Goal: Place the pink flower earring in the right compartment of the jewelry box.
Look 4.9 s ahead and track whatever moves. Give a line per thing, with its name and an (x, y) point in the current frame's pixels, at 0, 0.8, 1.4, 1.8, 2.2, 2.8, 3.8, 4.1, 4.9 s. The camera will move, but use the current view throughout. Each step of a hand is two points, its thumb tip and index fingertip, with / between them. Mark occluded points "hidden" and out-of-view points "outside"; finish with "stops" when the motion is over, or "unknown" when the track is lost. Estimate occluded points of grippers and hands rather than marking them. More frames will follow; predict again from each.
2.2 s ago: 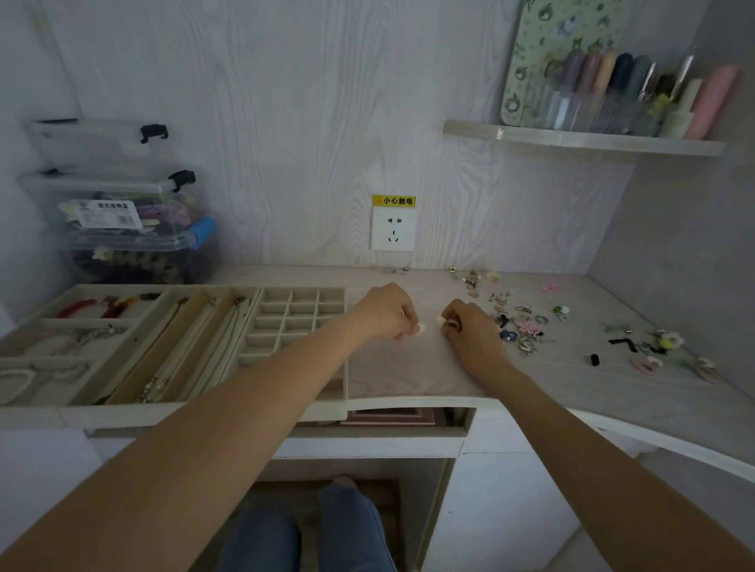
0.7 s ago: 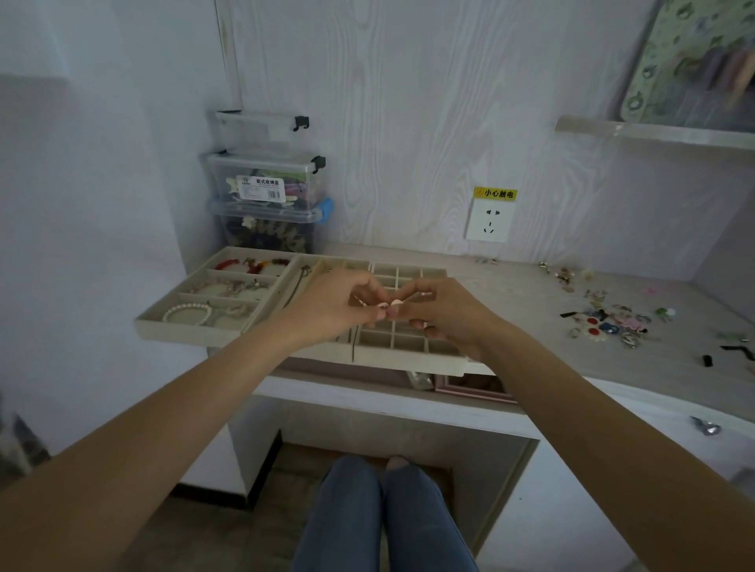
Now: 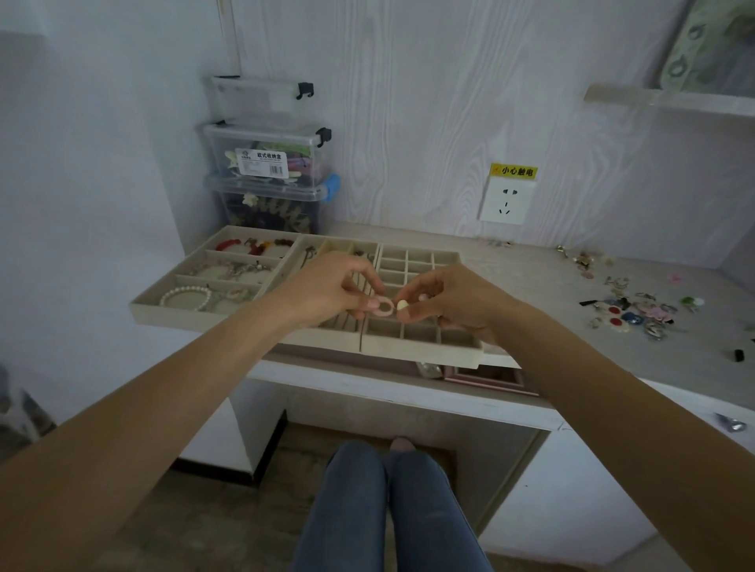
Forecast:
pink ring earring: (388, 307) (378, 310) (380, 326) (376, 330) (379, 331) (379, 330) hidden hidden hidden
left hand: (387, 307)/(388, 296) (381, 307)/(382, 304) (386, 319)/(381, 313) (379, 321)/(376, 318) (361, 309)/(385, 323) (357, 308)/(386, 320) (401, 299)/(405, 284) (393, 298)/(390, 294) (390, 328)/(388, 316)
right hand: (397, 321)/(395, 307) (389, 317)/(393, 312) (387, 330)/(395, 323) (381, 330)/(390, 326) (384, 321)/(394, 321) (387, 324)/(391, 325) (397, 297)/(383, 288) (402, 299)/(388, 282) (396, 312)/(387, 302)

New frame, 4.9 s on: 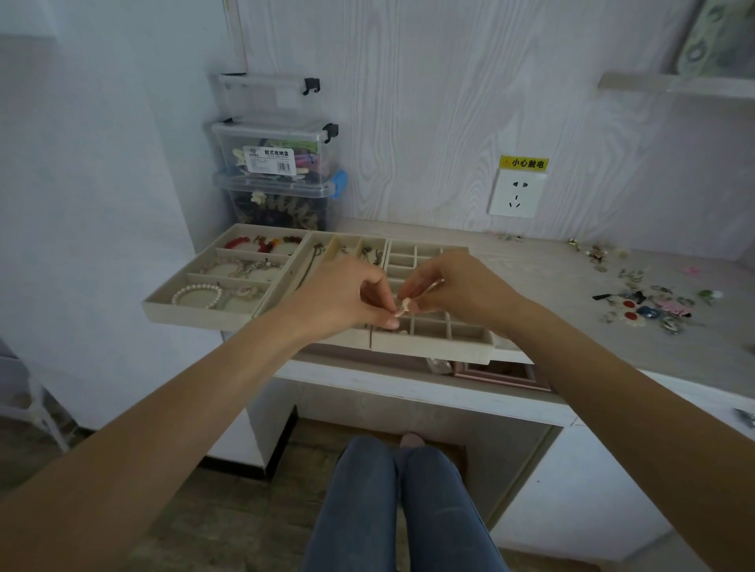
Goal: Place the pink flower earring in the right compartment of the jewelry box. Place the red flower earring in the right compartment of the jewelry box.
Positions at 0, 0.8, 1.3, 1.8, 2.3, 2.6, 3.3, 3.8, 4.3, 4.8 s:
pink ring earring: (402, 308) (391, 314) (389, 293) (391, 315) (395, 322) (395, 320) (394, 326) (394, 326) (403, 328) (403, 328)
left hand: (401, 324)/(398, 312) (389, 290)/(375, 310) (385, 281)/(403, 275) (402, 306)/(402, 299) (394, 304)/(398, 300) (392, 310)/(395, 310) (389, 316)/(388, 320) (394, 321)/(386, 320) (391, 314)/(391, 312) (561, 274)/(558, 272)
right hand: (406, 308)/(396, 298) (406, 315)/(395, 306) (403, 303)/(397, 292) (401, 318)/(398, 315) (409, 313)/(399, 317) (405, 311)/(403, 311) (403, 310)/(400, 310) (400, 316)/(400, 312) (412, 306)/(407, 311) (601, 279)/(585, 273)

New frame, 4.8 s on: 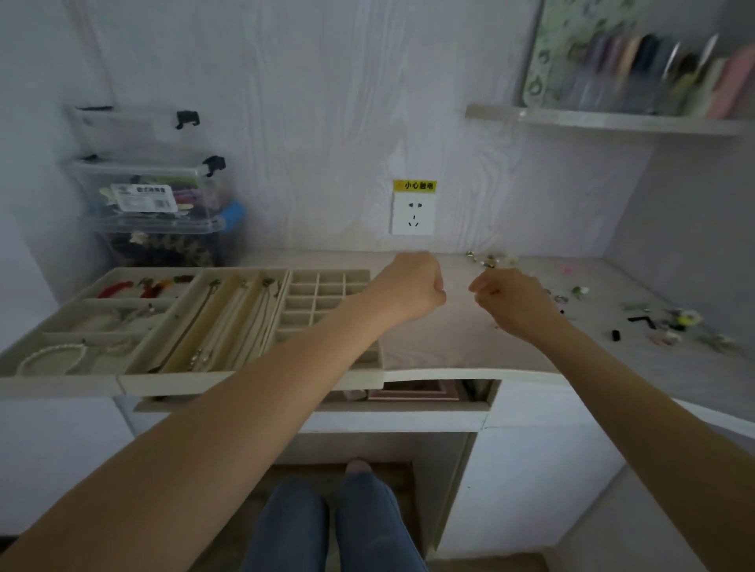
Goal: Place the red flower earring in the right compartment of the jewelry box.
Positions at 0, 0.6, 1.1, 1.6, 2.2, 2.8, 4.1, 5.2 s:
red flower earring with blue stud: (521, 318) (521, 318) (526, 307) (526, 260) (387, 282) (317, 352) (314, 365) (319, 365)
red flower earring with blue stud: (514, 308) (514, 308) (535, 296) (559, 282) hidden hidden hidden hidden
left hand: (441, 291)/(441, 288) (499, 306)/(509, 294) (521, 296)/(513, 292) (532, 248)/(532, 244) (388, 294)/(399, 272) (314, 344)/(324, 330) (319, 336)/(332, 338) (302, 345)/(310, 360)
right hand: (479, 291)/(468, 286) (521, 322)/(518, 311) (569, 274)/(560, 289) (543, 255)/(553, 267) (406, 270)/(393, 276) (328, 340)/(337, 346) (326, 350)/(328, 345) (332, 350)/(333, 348)

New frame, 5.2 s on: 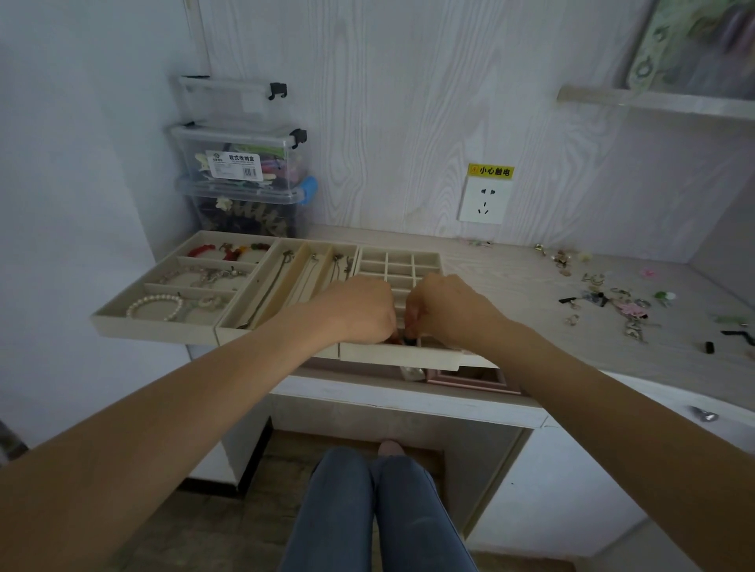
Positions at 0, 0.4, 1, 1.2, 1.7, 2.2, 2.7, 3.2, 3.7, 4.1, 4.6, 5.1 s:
red flower earring with blue stud: hidden hidden hidden (439, 300) (432, 299) (391, 301) (395, 329) (401, 338) stops
left hand: (378, 319)/(382, 336) (373, 320)/(379, 334) (378, 317)/(389, 332) (400, 293)/(415, 298) (421, 284)/(426, 282) (389, 290)/(401, 288) (403, 316)/(408, 313) (401, 313)/(403, 313) (400, 327)/(387, 326) (398, 328)/(396, 325) (405, 330)/(386, 331) (402, 333)/(394, 329)
right hand: (407, 327)/(407, 326) (400, 328)/(418, 319) (400, 308)/(423, 318) (425, 287)/(406, 296) (410, 286)/(394, 280) (422, 298)/(418, 289) (419, 331)/(413, 324) (417, 335)/(405, 333) (414, 329)/(398, 331) (411, 334)/(399, 335) (415, 339)/(403, 339) (409, 348)/(404, 337)

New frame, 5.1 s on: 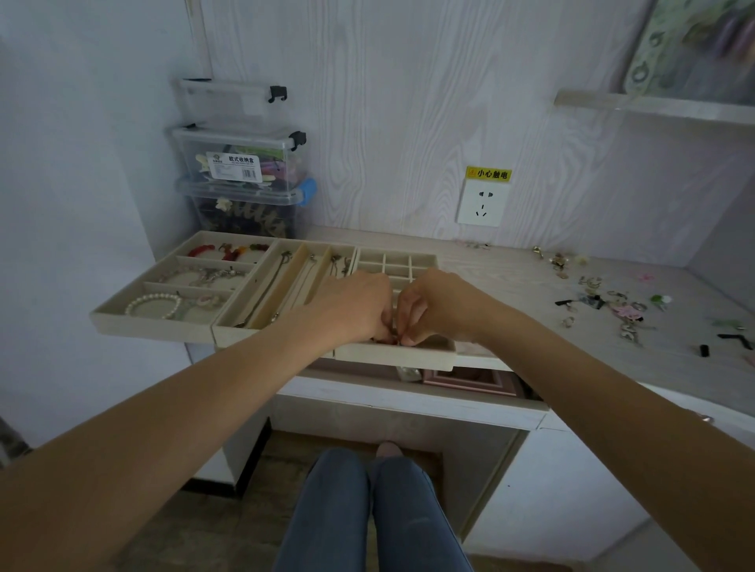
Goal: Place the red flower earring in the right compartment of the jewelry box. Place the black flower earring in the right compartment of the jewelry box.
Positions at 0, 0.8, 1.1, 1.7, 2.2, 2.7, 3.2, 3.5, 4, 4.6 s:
black flower earring with ribbon: (592, 302) (592, 302) (592, 302) (592, 302) (599, 299) (604, 297) (618, 264) (620, 259) (579, 247) (410, 284)
left hand: (397, 333)/(389, 330) (390, 327)/(394, 326) (398, 333)/(397, 331) (404, 321)/(407, 316) (542, 269)/(544, 274) (593, 298)/(582, 295) (616, 243)/(618, 244) (637, 246)/(639, 250) (575, 261)/(563, 248) (373, 282)/(378, 278)
right hand: (403, 348)/(398, 337) (410, 333)/(404, 331) (408, 339)/(405, 334) (414, 316)/(410, 317) (581, 287)/(573, 271) (627, 305)/(604, 305) (630, 310)/(606, 302) (632, 305)/(614, 290) (576, 259)/(568, 258) (422, 287)/(420, 284)

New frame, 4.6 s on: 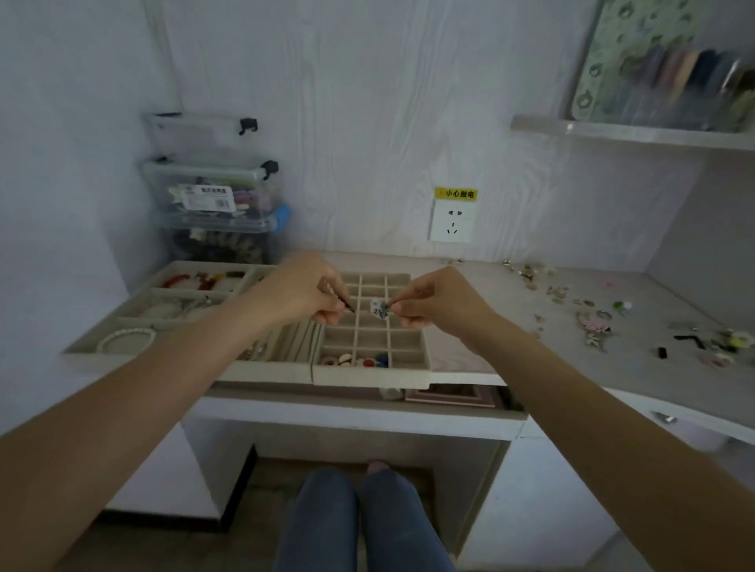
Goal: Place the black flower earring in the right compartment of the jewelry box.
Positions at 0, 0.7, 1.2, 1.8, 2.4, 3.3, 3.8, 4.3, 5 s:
black flower earring with ribbon: (379, 308) (343, 323) (344, 307) (341, 325) (337, 333) (337, 338) (335, 336) (338, 341) (338, 341)
left hand: (345, 306)/(351, 302) (335, 322)/(341, 319) (346, 323)/(347, 318) (341, 322)/(340, 321) (330, 317)/(328, 315) (316, 320)/(336, 323) (316, 319)/(330, 319) stops
right hand: (393, 309)/(391, 306) (347, 310)/(348, 310) (350, 301)/(352, 299) (347, 321)/(352, 319) (343, 328)/(346, 324) (351, 318)/(341, 315) (339, 315)/(333, 313) (350, 323)/(348, 320) (349, 333)/(347, 341)

